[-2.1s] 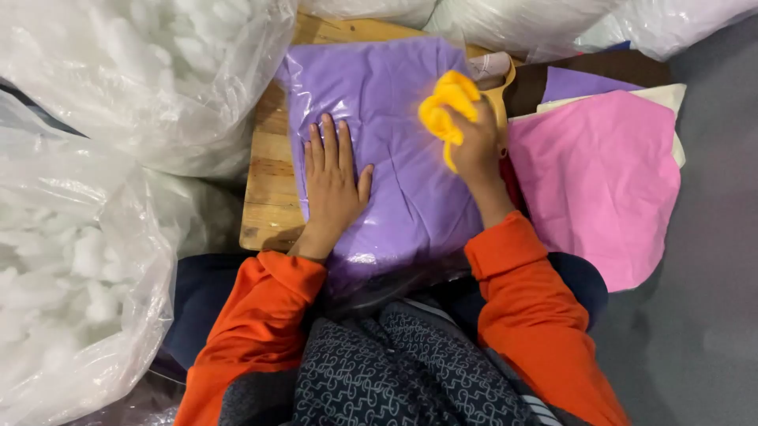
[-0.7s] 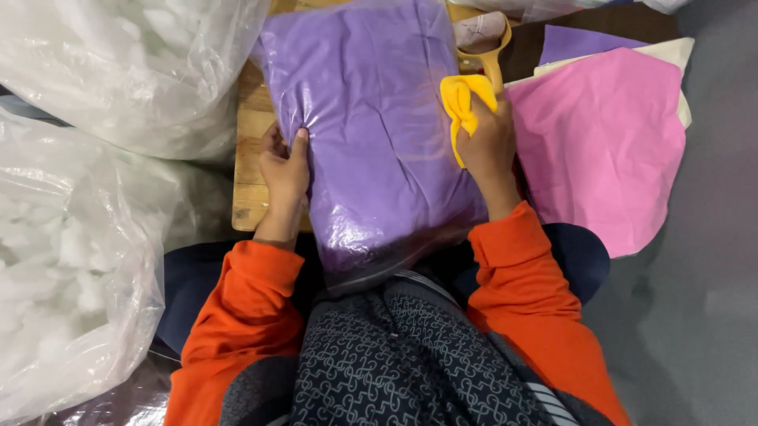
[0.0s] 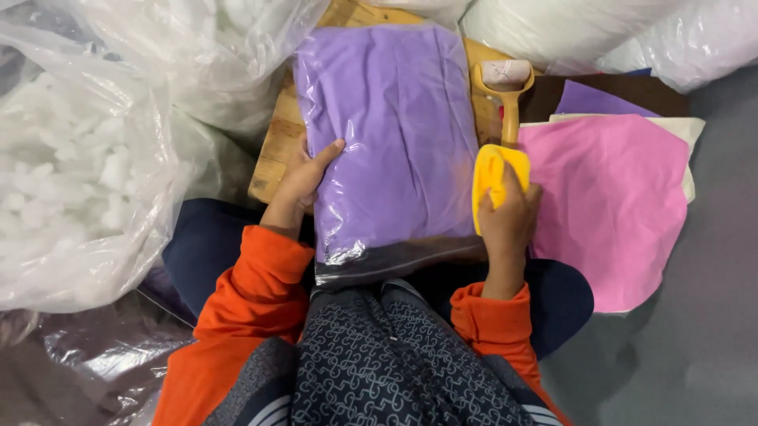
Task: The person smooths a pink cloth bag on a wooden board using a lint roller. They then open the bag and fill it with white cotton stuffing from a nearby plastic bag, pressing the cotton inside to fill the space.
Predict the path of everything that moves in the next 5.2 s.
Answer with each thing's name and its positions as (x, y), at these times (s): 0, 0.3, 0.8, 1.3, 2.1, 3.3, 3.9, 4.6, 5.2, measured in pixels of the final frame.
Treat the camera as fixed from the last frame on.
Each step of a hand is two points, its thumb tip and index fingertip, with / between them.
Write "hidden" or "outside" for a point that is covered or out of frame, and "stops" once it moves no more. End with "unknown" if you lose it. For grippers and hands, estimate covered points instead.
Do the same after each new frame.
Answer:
purple cushion in clear plastic bag: (388, 148) (365, 166) (283, 188) outside outside (156, 307) stops
yellow wiping cloth: (497, 180) (497, 183) (497, 196) (497, 196) (497, 196) (497, 196) (497, 196) (497, 196) hidden
pink cloth bag: (606, 207) (606, 207) (606, 207) (606, 207) (606, 207) (606, 207) (636, 192) (681, 178) (454, 161)
left hand: (342, 141)/(323, 131) (333, 179)/(318, 128) (183, 332)/(135, 248) outside (90, 405)/(60, 389) (446, 143)/(457, 142) (424, 132)/(433, 133) (499, 229)/(505, 136) (413, 124)/(427, 125)
right hand: (487, 195)/(507, 165) (490, 178)/(521, 159) (421, 236)/(412, 183) outside/(48, 363) (186, 381)/(150, 373) (549, 134)/(544, 141) (536, 138)/(527, 135) (539, 123)/(549, 136) (463, 192)/(447, 163)

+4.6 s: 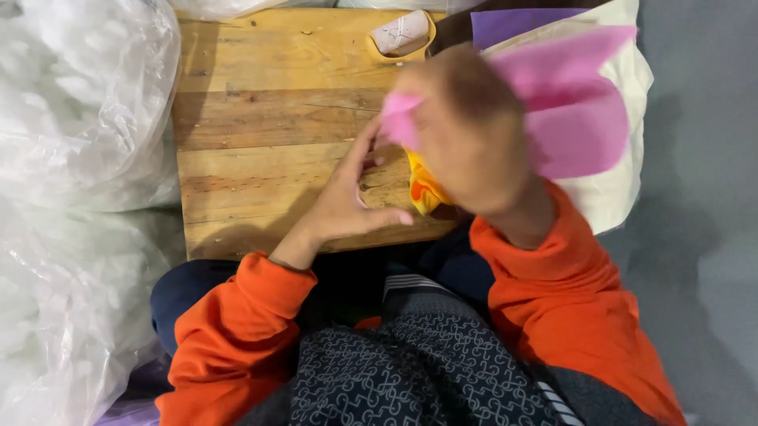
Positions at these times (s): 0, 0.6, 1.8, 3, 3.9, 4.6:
yellow wiping cloth: (426, 187) hidden (433, 142) (478, 97) stops
lint roller with yellow handle: (403, 41) (403, 41) (403, 41) (403, 41) (388, 26) (374, 45)
pink cloth bag: (557, 106) (335, 169) (277, 119) (276, 105) (270, 111) (272, 123)
left hand: (410, 220)/(382, 117) (277, 146)/(296, 138) (189, 151)/(200, 140) (254, 183)/(227, 180) (224, 173)/(224, 183) (147, 142)/(181, 130)
right hand: (388, 101)/(401, 113) (351, 200)/(328, 172) (461, 140)/(451, 116) (479, 183)/(491, 170) (396, 83)/(404, 16) (375, 73)/(388, 69)

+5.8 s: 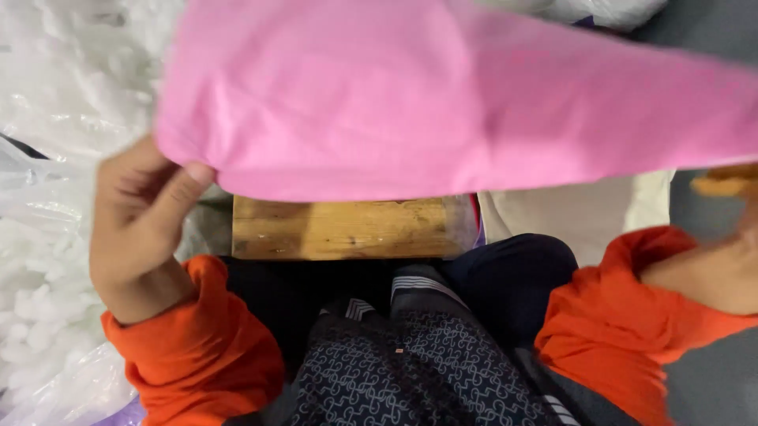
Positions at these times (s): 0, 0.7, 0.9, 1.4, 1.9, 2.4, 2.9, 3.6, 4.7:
yellow wiping cloth: (529, 129) (529, 129) (589, 136) stops
lint roller with yellow handle: (728, 181) (568, 97) (651, 77) (452, 144) (428, 137) (328, 140) (352, 159) (353, 154) (374, 173)
pink cloth bag: (403, 101) (378, 120) (375, 117) (363, 129) (364, 148) stops
left hand: (210, 167)/(218, 134) (387, 242)/(399, 211) (381, 209)/(387, 202) (372, 230)/(379, 212) (396, 256)/(406, 217) (273, 176)/(273, 175) (268, 177)/(273, 179) (280, 205)/(271, 171) (271, 176)/(276, 182)
right hand: (710, 218)/(749, 219) (559, 135)/(567, 125) (644, 113)/(664, 103) (435, 166)/(454, 181) (440, 180)/(449, 144) (349, 154)/(350, 141) (366, 163)/(376, 162) (372, 157)/(369, 146) (389, 168)/(400, 170)

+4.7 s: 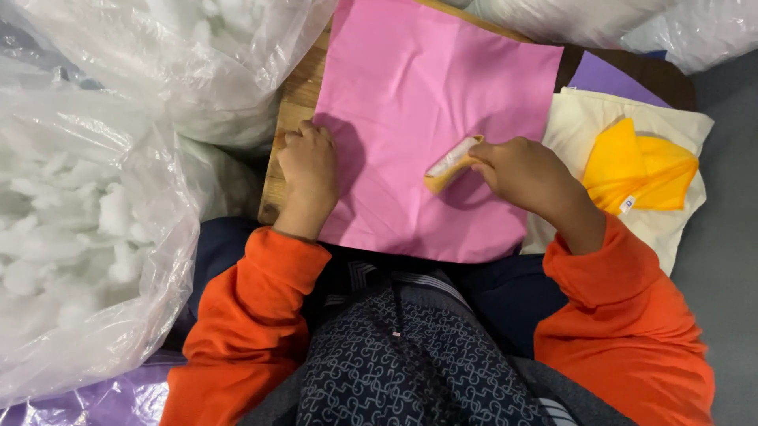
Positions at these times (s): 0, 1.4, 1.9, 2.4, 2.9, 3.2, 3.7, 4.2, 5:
lint roller with yellow handle: (456, 164) (386, 77) (453, 154) (397, 126) (465, 172) (458, 182) (446, 182) (444, 108) (486, 177)
pink cloth bag: (432, 130) (429, 137) (429, 134) (425, 144) (426, 138) (423, 145) (418, 144) (409, 137) (409, 137)
left hand: (319, 138)/(319, 146) (288, 130)/(304, 133) (292, 127)/(305, 138) (294, 123)/(299, 116) (293, 131)/(299, 119) (290, 137)/(298, 122) (283, 138)/(285, 101) (389, 188)/(389, 129) (409, 219)/(417, 160)
right hand: (476, 162)/(482, 166) (406, 85)/(406, 80) (472, 157)/(471, 155) (421, 141)/(414, 132) (484, 181)/(483, 177) (482, 199)/(473, 184) (460, 197)/(467, 191) (463, 118)/(465, 97) (506, 184)/(508, 182)

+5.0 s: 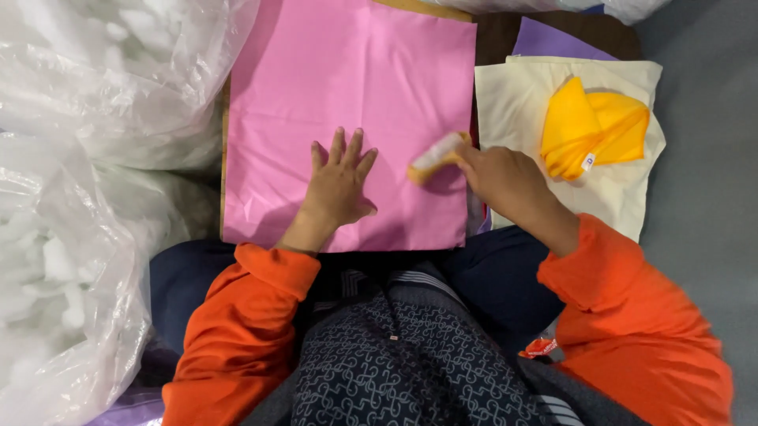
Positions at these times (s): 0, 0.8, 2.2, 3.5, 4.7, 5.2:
lint roller with yellow handle: (439, 159) (447, 157) (369, 209) (377, 163) (422, 184) (425, 186)
pink cloth bag: (349, 122) (349, 122) (349, 122) (349, 122) (366, 127) (417, 126)
left hand: (375, 213)/(373, 152) (367, 218)/(366, 157) (272, 179)/(271, 130) (289, 181)/(266, 133) (281, 198)/(239, 125) (333, 182)/(357, 158)
right hand: (458, 162)/(464, 159) (467, 149)/(465, 149) (397, 221)/(390, 210) (397, 179)/(391, 163) (434, 191)/(442, 192) (439, 196)/(433, 193)

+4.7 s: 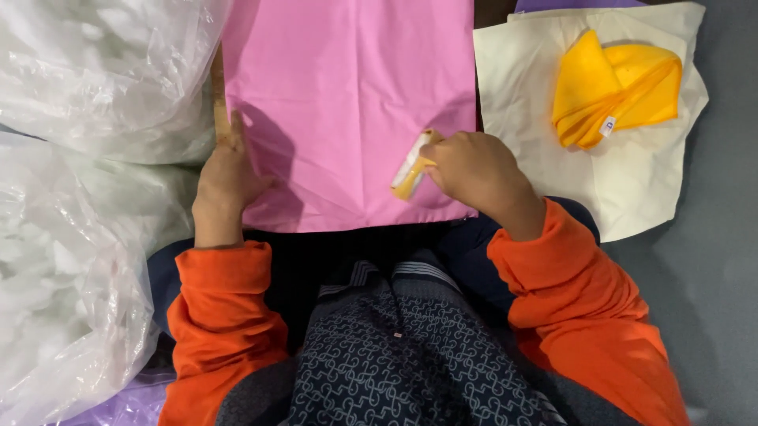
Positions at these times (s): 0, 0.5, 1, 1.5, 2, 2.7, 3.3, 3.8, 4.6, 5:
lint roller with yellow handle: (417, 163) (419, 165) (421, 53) (636, 22) outside (456, 34) (362, 50) (413, 153) (407, 152) (299, 115)
pink cloth bag: (351, 106) (380, 101) (370, 86) (406, 175) (415, 146) (345, 99) (340, 106) stops
left hand: (278, 185)/(230, 113) (313, 166)/(336, 140) (350, 152)/(367, 89) (320, 303)/(351, 239) (142, 231)/(164, 111) (352, 151)/(349, 87) (289, 160)/(287, 110) (252, 156)/(253, 107) (263, 168)/(256, 111) (255, 145)/(232, 97)
right hand: (429, 170)/(439, 170) (433, 174)/(429, 172) (386, 198)/(402, 127) (539, 81)/(556, 86) outside (502, 88)/(472, 43) (385, 70)/(384, 53) (432, 125)/(436, 139) (422, 134)/(431, 141) (332, 135)/(321, 116)

